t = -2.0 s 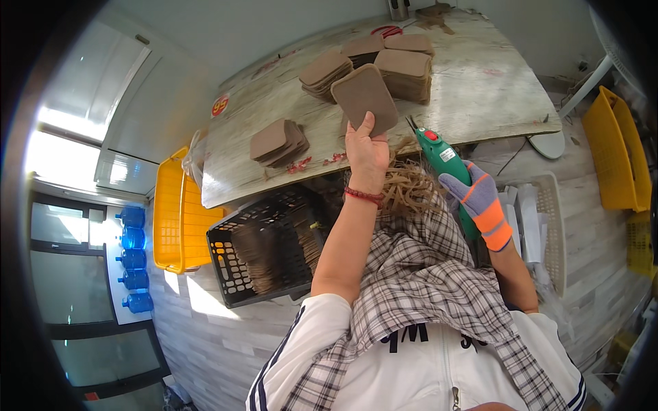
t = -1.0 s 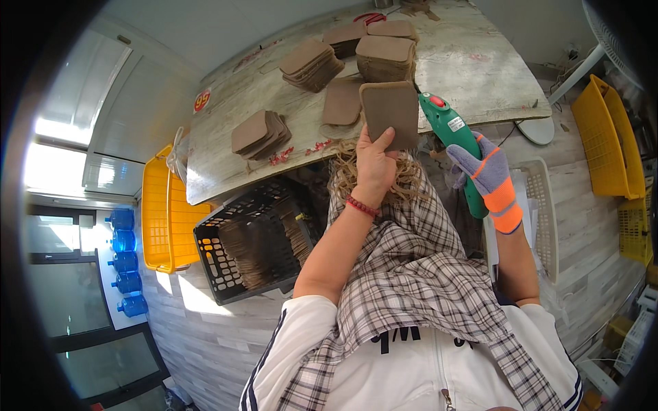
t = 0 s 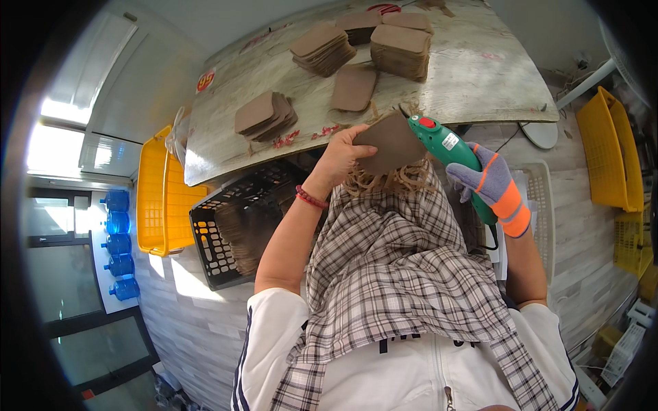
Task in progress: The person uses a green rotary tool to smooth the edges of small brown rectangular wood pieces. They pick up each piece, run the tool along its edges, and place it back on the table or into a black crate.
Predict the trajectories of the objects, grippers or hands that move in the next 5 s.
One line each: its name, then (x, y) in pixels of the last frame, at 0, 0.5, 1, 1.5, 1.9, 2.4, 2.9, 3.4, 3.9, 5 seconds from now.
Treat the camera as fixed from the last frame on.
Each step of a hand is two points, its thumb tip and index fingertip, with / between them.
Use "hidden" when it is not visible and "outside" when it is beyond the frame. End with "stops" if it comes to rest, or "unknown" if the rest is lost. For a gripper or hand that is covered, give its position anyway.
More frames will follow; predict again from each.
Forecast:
green electric cutting tool: (452, 151) (444, 167) (422, 163) (427, 153) (444, 158) (447, 148) (451, 144) (462, 131) (464, 154) (445, 165)
brown rounded rectangular piece: (390, 143) (364, 150) (370, 171) (252, 109) stops
brown rounded rectangular piece: (354, 87) (354, 87) (354, 87) (354, 87) (355, 85) (358, 72) (377, 78) (402, 103) (385, 117) (359, 154)
left hand: (376, 147)/(378, 130) (357, 135)/(355, 124) (371, 156)/(376, 134) (240, 102)/(231, 92) (357, 98)/(332, 89) (364, 86)/(355, 79) (385, 92)/(373, 82) (404, 119)/(397, 105) (375, 129)/(375, 110) (350, 153)/(353, 142)
right hand: (450, 168)/(451, 157) (442, 184)/(444, 170) (420, 180)/(423, 166) (427, 166)/(431, 157) (439, 169)/(444, 161) (441, 159)/(447, 150) (443, 155)/(450, 146) (455, 144)/(461, 135) (460, 170)/(463, 156) (443, 180)/(443, 166)

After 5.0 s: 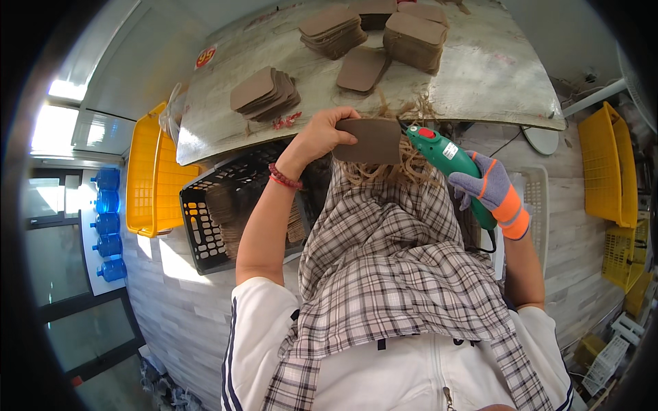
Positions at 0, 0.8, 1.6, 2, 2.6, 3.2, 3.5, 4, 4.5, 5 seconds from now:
green electric cutting tool: (453, 160) (437, 166) (431, 154) (445, 154) (454, 143) (463, 133) (472, 123) (480, 147) (469, 147) (462, 160)
brown rounded rectangular piece: (367, 141) (368, 148) (245, 85) (250, 86) stops
brown rounded rectangular piece: (361, 69) (361, 69) (361, 69) (365, 65) (375, 55) (402, 70) (419, 87) (409, 96) (407, 125) (378, 128)
left hand: (355, 140)/(359, 128) (363, 138)/(362, 128) (232, 83)/(226, 74) (360, 79)/(336, 66) (376, 70)/(364, 61) (406, 85)/(395, 73) (418, 102)/(409, 90) (396, 109)/(394, 94) (391, 135)/(395, 117) (368, 116)/(366, 105)
right hand: (451, 176)/(450, 162) (433, 184)/(435, 168) (432, 169)/(434, 159) (443, 166)/(447, 159) (449, 154)/(454, 148) (454, 144)/(460, 138) (465, 136)/(469, 131) (475, 162)/(478, 149) (465, 163)/(467, 150) (461, 178)/(461, 162)

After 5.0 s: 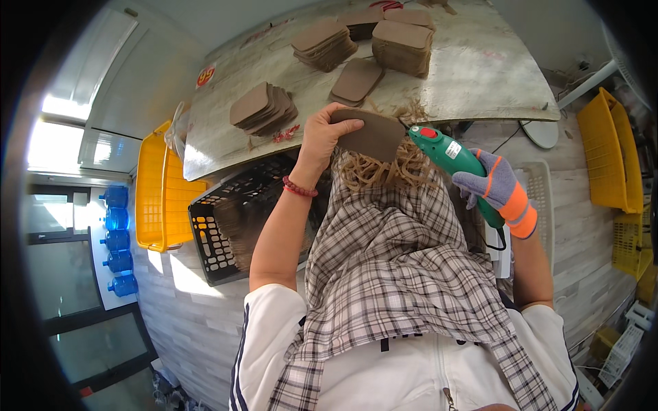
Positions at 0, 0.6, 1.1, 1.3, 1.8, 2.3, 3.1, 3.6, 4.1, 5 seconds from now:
green electric cutting tool: (455, 159) (440, 164) (441, 147) (444, 153) (437, 141) (426, 139) (442, 118) (452, 142) (449, 149) (437, 136)
brown rounded rectangular piece: (368, 135) (382, 161) (366, 149) (347, 120) (342, 112) (350, 85) (378, 100) (254, 99) (248, 102) (248, 102)
left hand: (361, 124)/(358, 114) (381, 152)/(383, 139) (362, 141)/(364, 118) (339, 118)/(334, 107) (334, 123)/(327, 113) (355, 103)/(350, 97) (372, 115)/(362, 103) (245, 97)/(231, 87) (358, 91)/(338, 79) (369, 86)/(357, 76)
right hand: (455, 177)/(455, 161) (438, 185)/(440, 164) (434, 161)/(437, 151) (441, 166)/(445, 156) (431, 157)/(437, 147) (416, 152)/(427, 142) (433, 133)/(443, 127) (445, 154)/(453, 146) (443, 159)/(450, 153) (429, 149)/(436, 140)

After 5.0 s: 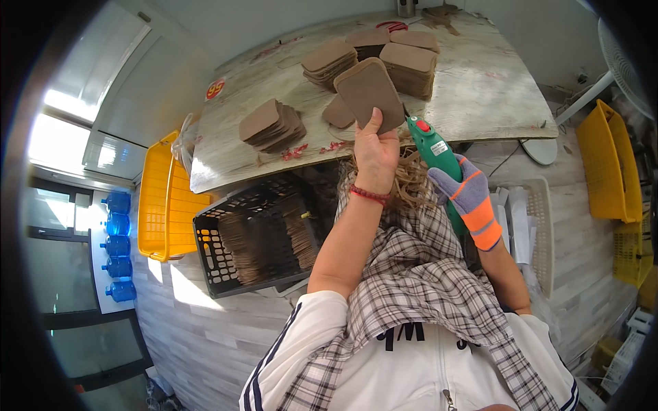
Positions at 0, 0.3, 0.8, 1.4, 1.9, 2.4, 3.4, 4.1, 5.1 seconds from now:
green electric cutting tool: (439, 157) (447, 148) (464, 162) (447, 171) (444, 184) (435, 190) (439, 181) (446, 168) (460, 144)
brown rounded rectangular piece: (369, 96) (394, 111) (391, 128) (389, 163) (360, 163) (372, 180) (259, 118) stops
brown rounded rectangular piece: (339, 110) (339, 110) (339, 110) (339, 110) (339, 110) (339, 110) (339, 110) (355, 99) (408, 116)
left hand: (375, 109)/(364, 98) (399, 124)/(391, 113) (383, 141)/(379, 125) (379, 170)/(381, 152) (353, 150)/(350, 142) (368, 168)/(369, 161) (299, 108)/(289, 90) (355, 108)/(345, 102) (409, 129)/(402, 119)
right hand: (431, 170)/(438, 161) (439, 161)/(447, 155) (458, 178)/(462, 166) (443, 188)/(447, 175) (442, 201)/(445, 188) (432, 208)/(436, 193) (436, 196)/(441, 184) (440, 180)/(447, 171) (453, 158)/(459, 153)

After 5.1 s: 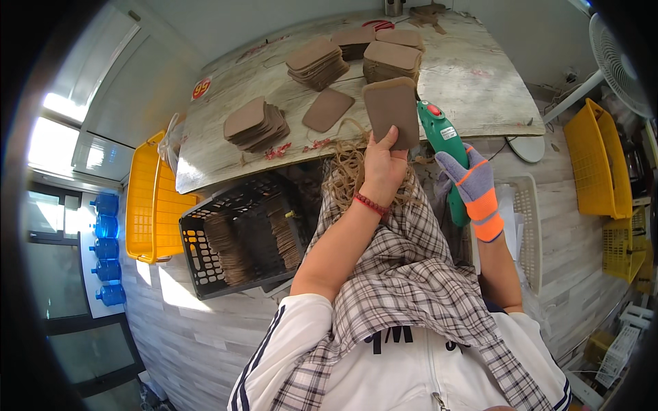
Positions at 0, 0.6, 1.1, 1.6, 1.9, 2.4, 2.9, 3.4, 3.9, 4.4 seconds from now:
green electric cutting tool: (445, 142) (448, 169) (438, 169) (428, 186) (418, 181) (415, 176) (427, 174) (433, 165) (437, 161) (451, 150)
brown rounded rectangular piece: (392, 114) (378, 139) (366, 159) (355, 170) (367, 184) (238, 117) stops
brown rounded rectangular piece: (328, 110) (328, 110) (328, 110) (328, 110) (328, 110) (328, 110) (325, 104) (341, 95) (375, 101) (395, 128)
left hand: (393, 127)/(386, 117) (366, 147)/(368, 132) (357, 160)/(358, 146) (351, 158)/(350, 150) (365, 172)/(365, 160) (230, 113)/(227, 105) (323, 120)/(312, 103) (349, 110)/(340, 98) (378, 115)/(367, 101) (396, 143)/(390, 127)
right hand: (438, 155)/(444, 150) (444, 184)/(448, 171) (434, 186)/(438, 176) (426, 203)/(428, 187) (415, 199)/(418, 185) (415, 188)/(418, 181) (424, 188)/(428, 178) (428, 176)/(434, 168) (430, 173)/(436, 164) (441, 163)/(447, 155)

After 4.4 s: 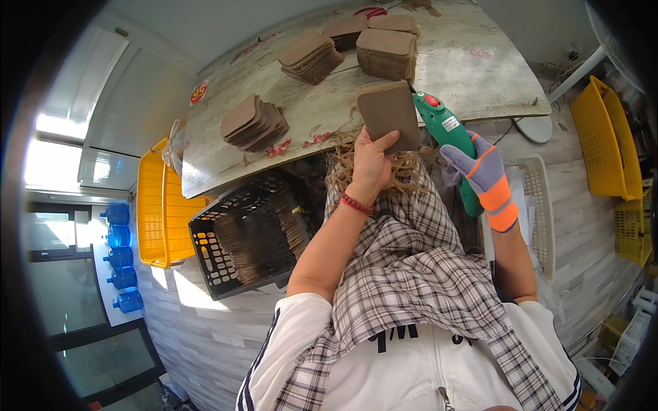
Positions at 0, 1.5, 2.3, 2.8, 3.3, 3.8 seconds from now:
green electric cutting tool: (452, 135) (435, 169) (404, 170) (418, 163) (427, 166) (434, 167)
brown rounded rectangular piece: (389, 117) (352, 153) (362, 184) (235, 118) hidden hidden
left hand: (395, 131)/(388, 115) (345, 142)/(341, 135) (363, 173)/(365, 159) (225, 118)/(219, 108) (249, 132)/(253, 119) (256, 135)/(253, 112)
right hand: (443, 150)/(449, 141) (432, 187)/(436, 173) (403, 188)/(407, 173) (419, 176)/(423, 167) (425, 180)/(432, 170) (433, 180)/(438, 170)

